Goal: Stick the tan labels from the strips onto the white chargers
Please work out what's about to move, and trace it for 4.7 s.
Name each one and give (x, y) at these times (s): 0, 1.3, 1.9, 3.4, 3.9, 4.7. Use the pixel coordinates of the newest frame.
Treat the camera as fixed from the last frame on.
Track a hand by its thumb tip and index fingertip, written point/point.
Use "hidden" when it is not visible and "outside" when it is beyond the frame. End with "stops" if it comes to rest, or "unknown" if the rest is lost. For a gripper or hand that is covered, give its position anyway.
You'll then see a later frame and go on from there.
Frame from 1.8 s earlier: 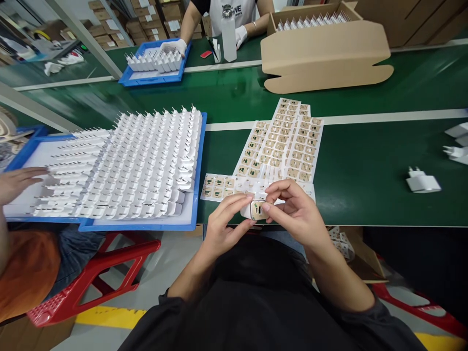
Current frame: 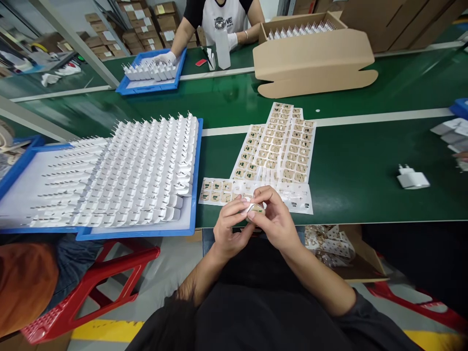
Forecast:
white charger: (253, 210) (251, 206) (251, 208) (263, 196) (320, 210) (430, 175)
left hand: (253, 219)/(247, 214) (256, 219)/(249, 213) (254, 218)/(247, 209) (255, 206)/(255, 190) (275, 218)/(283, 199) (245, 199)/(249, 190)
right hand: (247, 212)/(252, 205) (251, 206)/(255, 203) (246, 214)/(254, 201) (363, 232)/(370, 229) (286, 224)/(285, 202) (409, 180)/(430, 179)

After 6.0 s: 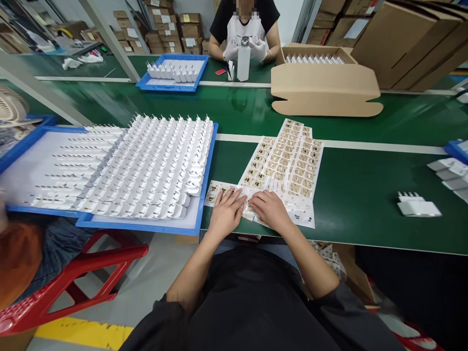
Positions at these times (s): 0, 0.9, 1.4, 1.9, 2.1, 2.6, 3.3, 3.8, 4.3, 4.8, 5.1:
white charger: (192, 189) (189, 189) (220, 209) (247, 218) (249, 219) (250, 221) (253, 226) stops
tan label: hidden (266, 210) (267, 208) (254, 238) (257, 236) (259, 250) (256, 227) stops
left hand: (242, 207)/(249, 197) (192, 195)/(200, 184) (224, 217)/(213, 202) (257, 231)/(240, 213) (257, 231)/(244, 212) (256, 235)/(249, 209) (259, 237)/(259, 214) stops
right hand: (251, 204)/(250, 206) (272, 208)/(270, 209) (274, 208)/(272, 209) (260, 231)/(261, 231) (264, 229)/(265, 229) (266, 240)/(267, 240) (264, 221)/(266, 221) stops

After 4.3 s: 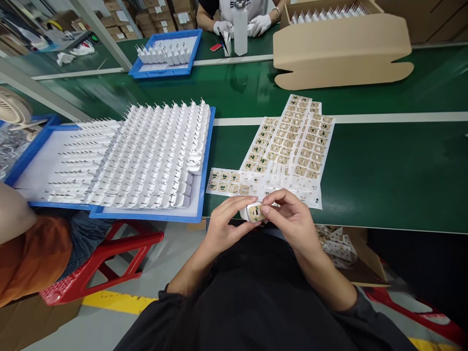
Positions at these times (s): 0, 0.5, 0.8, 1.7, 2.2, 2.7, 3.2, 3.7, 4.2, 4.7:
left hand: (259, 222)/(259, 200) (260, 221)/(259, 201) (260, 220)/(259, 200) (257, 219)/(260, 201) (260, 222)/(257, 202) (260, 218)/(258, 205) (257, 217)/(248, 201) (262, 218)/(258, 210) (263, 220)/(258, 215) (260, 218)/(250, 205)
right hand: (261, 206)/(266, 207) (261, 205)/(265, 206) (260, 206)/(265, 206) (259, 205)/(263, 207) (257, 207)/(259, 199) (253, 210)/(260, 205) (256, 218)/(256, 202) (259, 209)/(262, 209) (261, 211)/(262, 212) (259, 213)/(258, 206)

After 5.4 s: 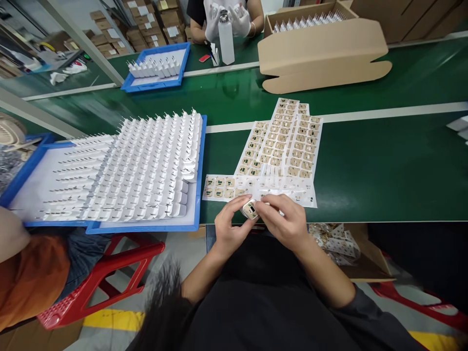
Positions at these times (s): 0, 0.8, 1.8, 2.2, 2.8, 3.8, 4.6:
white charger: (249, 209) (260, 197) (459, 177) (446, 171) stops
left hand: (255, 214)/(249, 199) (261, 206)/(257, 187) (252, 201)/(254, 190) (239, 197)/(243, 187) (238, 195)/(236, 184) (234, 195)/(236, 184) (233, 196)/(236, 184)

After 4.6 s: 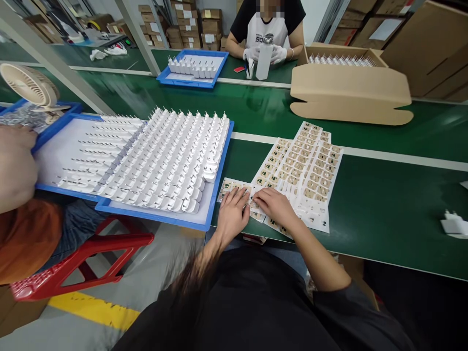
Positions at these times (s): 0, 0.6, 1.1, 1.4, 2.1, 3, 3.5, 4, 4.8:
white charger: (209, 176) (209, 176) (209, 176) (209, 176) (209, 176) (205, 173) (249, 201) (268, 216) (269, 221)
tan label: hidden hidden hidden hidden (252, 206) (256, 195) (273, 212) (279, 235) (274, 222)
left hand: (247, 205)/(251, 194) (249, 205)/(253, 202) (249, 200)/(250, 201) (248, 196)/(247, 197) (254, 208)/(246, 201) (209, 182)/(213, 175) (249, 206)/(245, 193) (268, 227)/(261, 212) (271, 229)/(271, 212)
right hand: (255, 199)/(253, 201) (255, 197)/(253, 199) (261, 197)/(251, 192) (262, 194)/(253, 192) (256, 204)/(256, 207) (261, 193)/(261, 196) (274, 204)/(272, 207) (287, 224)/(284, 228) (283, 220)/(282, 220)

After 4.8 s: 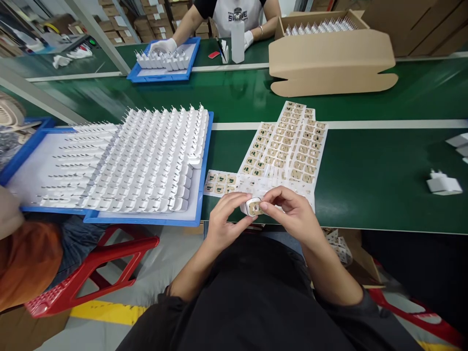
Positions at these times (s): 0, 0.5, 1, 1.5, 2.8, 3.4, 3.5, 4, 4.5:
left hand: (256, 214)/(253, 197) (255, 213)/(252, 196) (254, 214)/(252, 197) (254, 214)/(251, 196) (251, 211)/(251, 196) (250, 209)/(248, 195) (250, 210)/(246, 195) (248, 206)/(244, 198) (251, 207)/(245, 204)
right hand: (261, 203)/(263, 204) (259, 203)/(261, 204) (258, 203)/(261, 204) (258, 203)/(261, 203) (253, 199)/(257, 201) (250, 197)/(254, 196) (250, 198)/(255, 191) (241, 209)/(250, 193) (250, 199)/(253, 198)

